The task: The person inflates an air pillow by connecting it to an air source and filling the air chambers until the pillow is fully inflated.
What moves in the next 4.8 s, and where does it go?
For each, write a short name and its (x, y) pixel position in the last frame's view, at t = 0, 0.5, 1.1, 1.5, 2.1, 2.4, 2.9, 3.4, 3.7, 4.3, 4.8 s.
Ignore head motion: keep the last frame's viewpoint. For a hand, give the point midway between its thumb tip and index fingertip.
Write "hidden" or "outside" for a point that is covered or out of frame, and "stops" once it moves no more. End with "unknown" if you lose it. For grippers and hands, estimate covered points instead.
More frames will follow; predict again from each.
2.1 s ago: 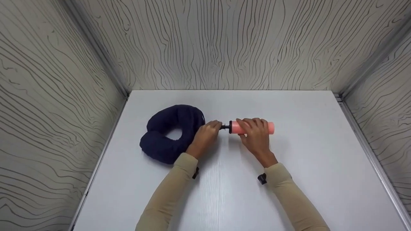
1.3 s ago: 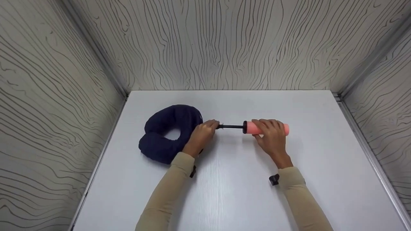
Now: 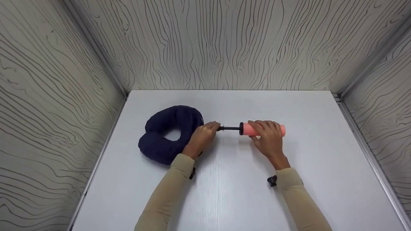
pink hand air pump: (256, 130) (251, 130) (246, 129) (258, 128) (246, 128) (242, 129) (256, 129) (248, 130) (241, 130) (253, 130) (248, 132)
right hand: (254, 133) (247, 133) (243, 134) (256, 132) (242, 132) (239, 133) (254, 132) (244, 133) (238, 134) (252, 134) (244, 136)

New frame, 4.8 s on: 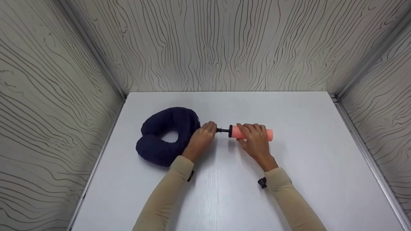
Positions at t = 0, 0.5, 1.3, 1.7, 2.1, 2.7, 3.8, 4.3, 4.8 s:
pink hand air pump: (246, 133) (242, 132) (247, 135) (238, 134) (248, 134) (249, 133) (257, 131) (239, 130) (247, 130)
right hand: (242, 137) (239, 136) (244, 139) (235, 137) (245, 138) (245, 138) (254, 135) (236, 134) (245, 135)

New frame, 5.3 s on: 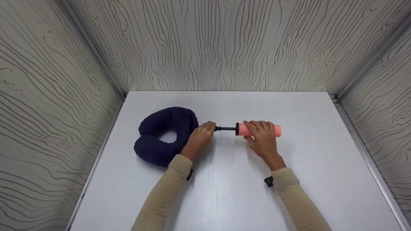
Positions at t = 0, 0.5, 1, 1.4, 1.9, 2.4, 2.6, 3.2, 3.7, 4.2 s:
pink hand air pump: (252, 130) (240, 129) (255, 129) (249, 130) (239, 129) (255, 129) (258, 130) (239, 130) (251, 131) (255, 132)
right hand: (249, 134) (237, 133) (253, 133) (245, 134) (236, 134) (254, 134) (255, 135) (236, 135) (248, 136) (253, 136)

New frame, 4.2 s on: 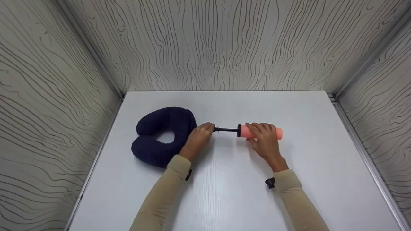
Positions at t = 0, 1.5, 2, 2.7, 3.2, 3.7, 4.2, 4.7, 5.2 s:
pink hand air pump: (253, 132) (248, 133) (240, 134) (254, 132) (245, 134) (240, 135) stops
right hand: (251, 136) (245, 137) (237, 138) (252, 137) (242, 138) (236, 139) (232, 137) stops

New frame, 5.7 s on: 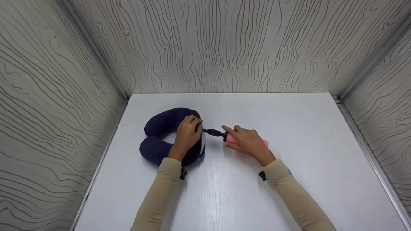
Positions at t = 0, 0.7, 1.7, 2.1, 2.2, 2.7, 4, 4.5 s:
pink hand air pump: (241, 139) (241, 139) (241, 138) (242, 139) (242, 138) (243, 140) (272, 132) (285, 131)
right hand: (229, 142) (229, 142) (231, 142) (232, 142) (232, 142) (235, 140) (267, 129) (282, 129)

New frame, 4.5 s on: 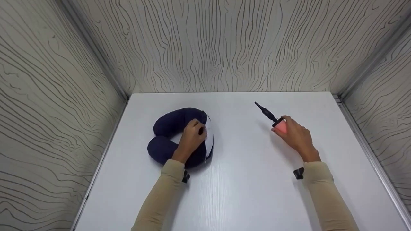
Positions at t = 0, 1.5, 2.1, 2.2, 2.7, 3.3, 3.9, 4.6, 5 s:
navy blue neck pillow: (180, 138) (182, 138) (182, 139) (182, 139) (182, 139) (183, 138) (183, 138) (190, 138) (193, 138)
pink hand air pump: (285, 130) (306, 134) (309, 137) stops
left hand: (209, 134) (212, 135) (212, 134) (212, 134) (212, 134) (212, 135) (213, 135) (220, 135) (224, 135)
right hand: (282, 129) (309, 131) (311, 136) (311, 136) (312, 137) (312, 136) (304, 125) (259, 126) (241, 131)

